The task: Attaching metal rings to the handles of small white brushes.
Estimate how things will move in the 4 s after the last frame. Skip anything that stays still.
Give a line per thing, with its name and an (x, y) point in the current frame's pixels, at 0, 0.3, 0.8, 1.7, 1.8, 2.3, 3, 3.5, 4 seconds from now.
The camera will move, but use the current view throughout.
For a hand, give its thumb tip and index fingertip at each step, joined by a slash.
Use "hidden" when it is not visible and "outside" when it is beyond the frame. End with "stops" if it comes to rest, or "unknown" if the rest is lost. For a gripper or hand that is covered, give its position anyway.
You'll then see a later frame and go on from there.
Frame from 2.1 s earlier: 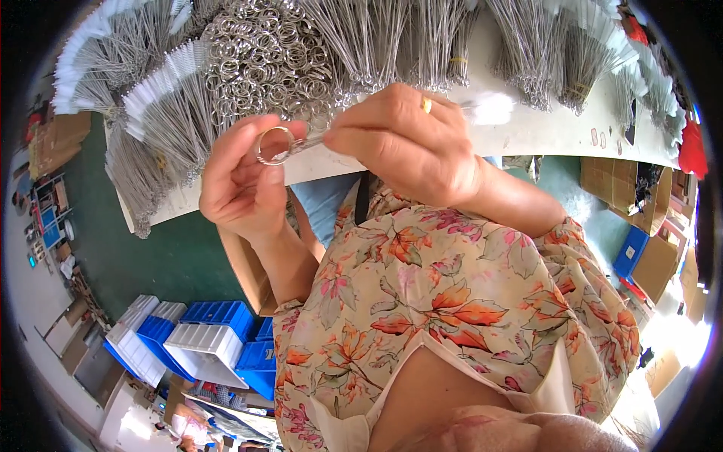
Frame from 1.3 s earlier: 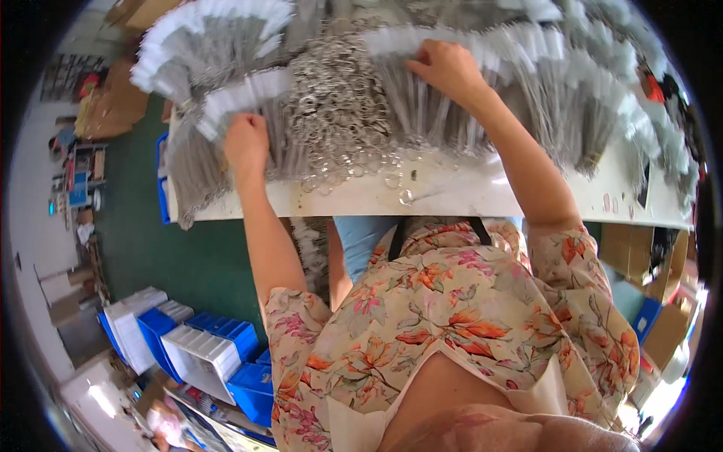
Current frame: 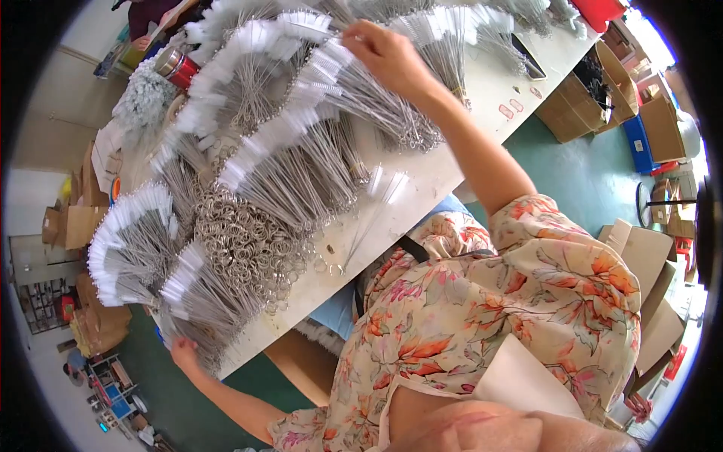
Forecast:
bunch of small white wire brushes: (339, 41) (389, 61) (388, 52) (387, 25) (337, 94) (343, 146) (388, 237) (485, 149) (364, 226)
left hand: (182, 340)/(181, 339) (186, 347)/(176, 340) (190, 313)/(184, 303) (336, 138)/(330, 113) (334, 121)/(329, 99) (349, 191)/(334, 174) (381, 245)/(363, 240) (339, 263)/(332, 262) (312, 272)/(307, 265)
right hand: (348, 45)/(351, 43) (399, 77)/(408, 74) outside/(482, 1) (397, 32)/(370, 36) (334, 118)/(315, 114) (337, 115)/(326, 129) (371, 236)/(385, 247) (451, 170)/(451, 172) (346, 266)/(340, 261)

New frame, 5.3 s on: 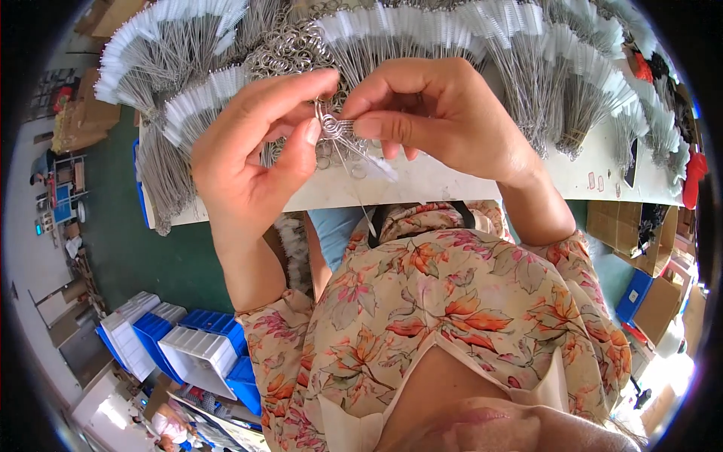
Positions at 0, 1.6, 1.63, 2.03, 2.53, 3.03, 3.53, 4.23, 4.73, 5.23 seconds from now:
white brushes on a metal ring: (348, 141) (220, 196) (211, 209) (220, 294) (289, 263) (302, 249) hidden hidden hidden hidden
left hand: (308, 111)/(315, 75) (135, 194)/(151, 177) (129, 225)/(139, 205) (188, 294)/(192, 286) (302, 233)/(301, 231) (316, 241)/(316, 242) (321, 274)/(325, 273) (325, 284)/(321, 286) (321, 313)/(324, 316) (331, 261)/(328, 259)
right hand: (362, 129)/(354, 122) (339, 176)/(334, 170) (348, 185)/(344, 179) (348, 169)/(350, 162) (348, 157)/(350, 152) (347, 160)/(346, 157) (269, 219)/(269, 225) (273, 219)/(271, 231) (276, 216)/(274, 225) (275, 212)/(275, 222)

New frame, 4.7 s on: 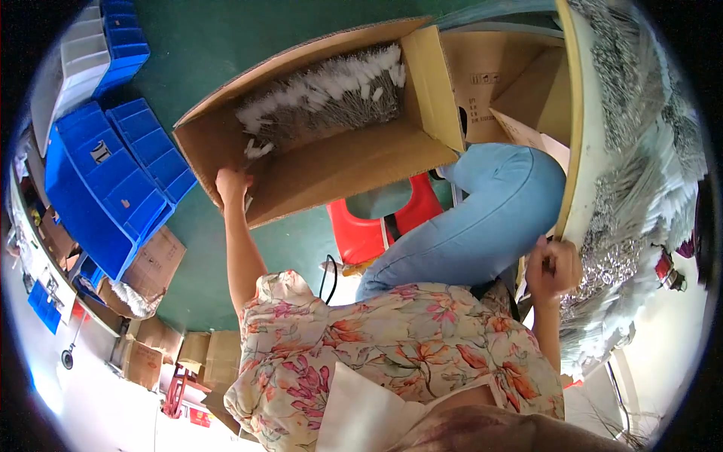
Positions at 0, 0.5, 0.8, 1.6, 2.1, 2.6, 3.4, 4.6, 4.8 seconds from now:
white brushes on a metal ring: hidden hidden hidden hidden hidden hidden hidden (649, 343) (610, 308)
left hand: (243, 167)/(240, 171) (312, 135)/(310, 129) (319, 134)/(319, 129) (315, 158)/(314, 154) (260, 140)/(253, 138) (343, 81)/(342, 76) unknown
right hand: (545, 236)/(548, 250) (551, 239)/(551, 254) (552, 258)/(553, 275) (562, 285)/(561, 304) (544, 266)/(547, 281) (528, 182)/(537, 189) (632, 278)/(633, 273) (644, 340)/(642, 336) (606, 308)/(605, 307)

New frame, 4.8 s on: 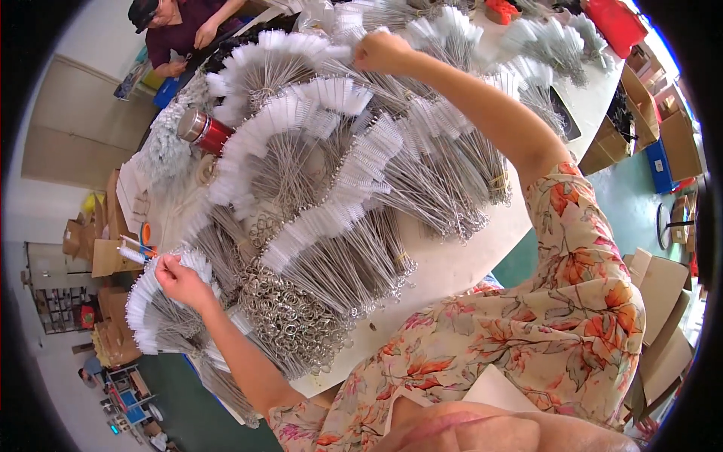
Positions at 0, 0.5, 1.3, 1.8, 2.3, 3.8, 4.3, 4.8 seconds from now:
white brushes on a metal ring: (348, 53) (345, 42) (305, 181) (283, 322) (367, 297) (355, 295) (373, 295) (336, 336)
left hand: (170, 255)/(172, 255) (223, 299)/(225, 285) (260, 334)/(269, 323) (288, 308)/(283, 302) (349, 316)/(297, 309) (307, 302)/(306, 300) (332, 340)/(319, 331) (332, 345)/(307, 339)
right hand: (355, 63)/(359, 58) (354, 44)/(356, 40) outside (290, 311)/(275, 299) (348, 299)/(346, 301) (346, 307)/(346, 303) (360, 337)/(350, 337) (326, 341)/(334, 342)

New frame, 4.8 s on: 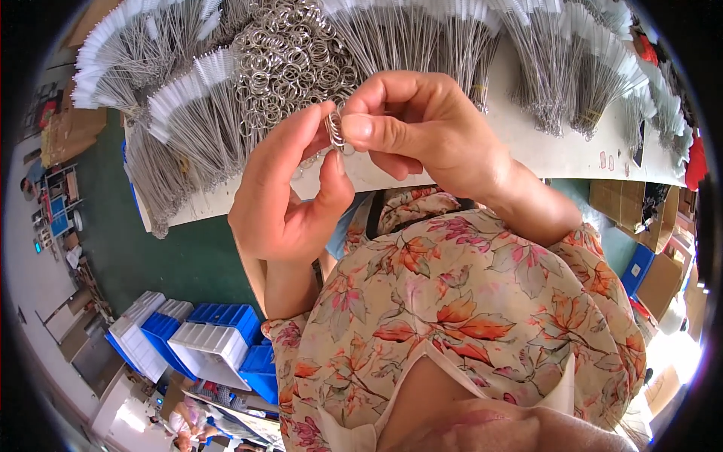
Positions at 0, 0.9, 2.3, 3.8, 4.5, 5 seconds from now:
white brushes on a metal ring: (356, 133) (427, 135) (431, 160) stops
bunch of small white wire brushes: hidden hidden hidden (632, 93) (382, 30) (403, 83)
left hand: (335, 147)/(303, 106) (226, 102)/(219, 107) (221, 78)/(218, 83) (153, 115)/(159, 103) (382, 61)/(386, 37) (362, 120)/(338, 86)
right hand: (349, 123)/(349, 140) (390, 121)/(380, 113) (553, 42)/(558, 42) (633, 96)/(636, 100) (399, 55)/(369, 42) (408, 25)/(381, 37)

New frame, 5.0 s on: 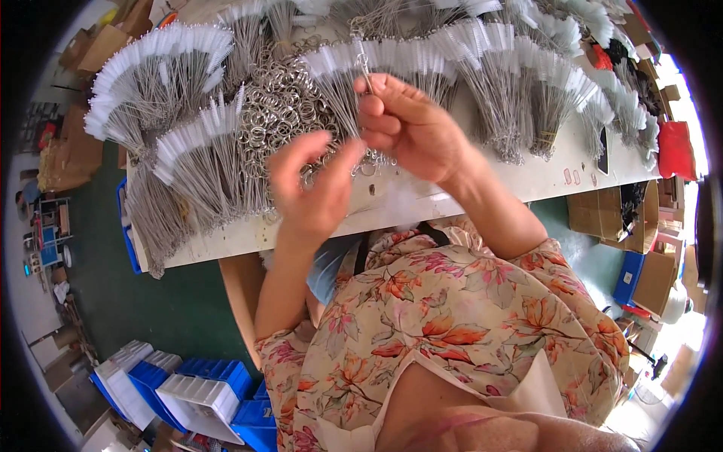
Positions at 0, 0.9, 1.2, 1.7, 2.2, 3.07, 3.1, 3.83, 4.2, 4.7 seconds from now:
white brushes on a metal ring: (409, 203) (402, 194) (398, 194) (360, 220) (325, 188) (317, 184) (318, 183) (250, 233) (240, 290) (292, 322)
bunch of small white wire brushes: (376, 130) (546, 201) (413, 193) (372, 226) (333, 191) hidden hidden hidden hidden hidden
left hand: (347, 163)/(329, 133) (346, 219)/(334, 213) (332, 206)/(329, 206) (311, 213)/(314, 188) (309, 191)/(294, 159) (298, 178)/(298, 165) (295, 178)/(295, 166) (189, 253)/(205, 238) (223, 290)/(229, 286) (308, 302)/(310, 301)
right hand: (379, 84)/(359, 95) (496, 189)/(496, 186) (384, 223)/(381, 221) (353, 222)/(351, 226) (330, 175)/(320, 179) (333, 179)/(326, 177) (331, 181)/(323, 179) (256, 239)/(250, 231) (314, 242)/(311, 238) (318, 246)/(315, 248)

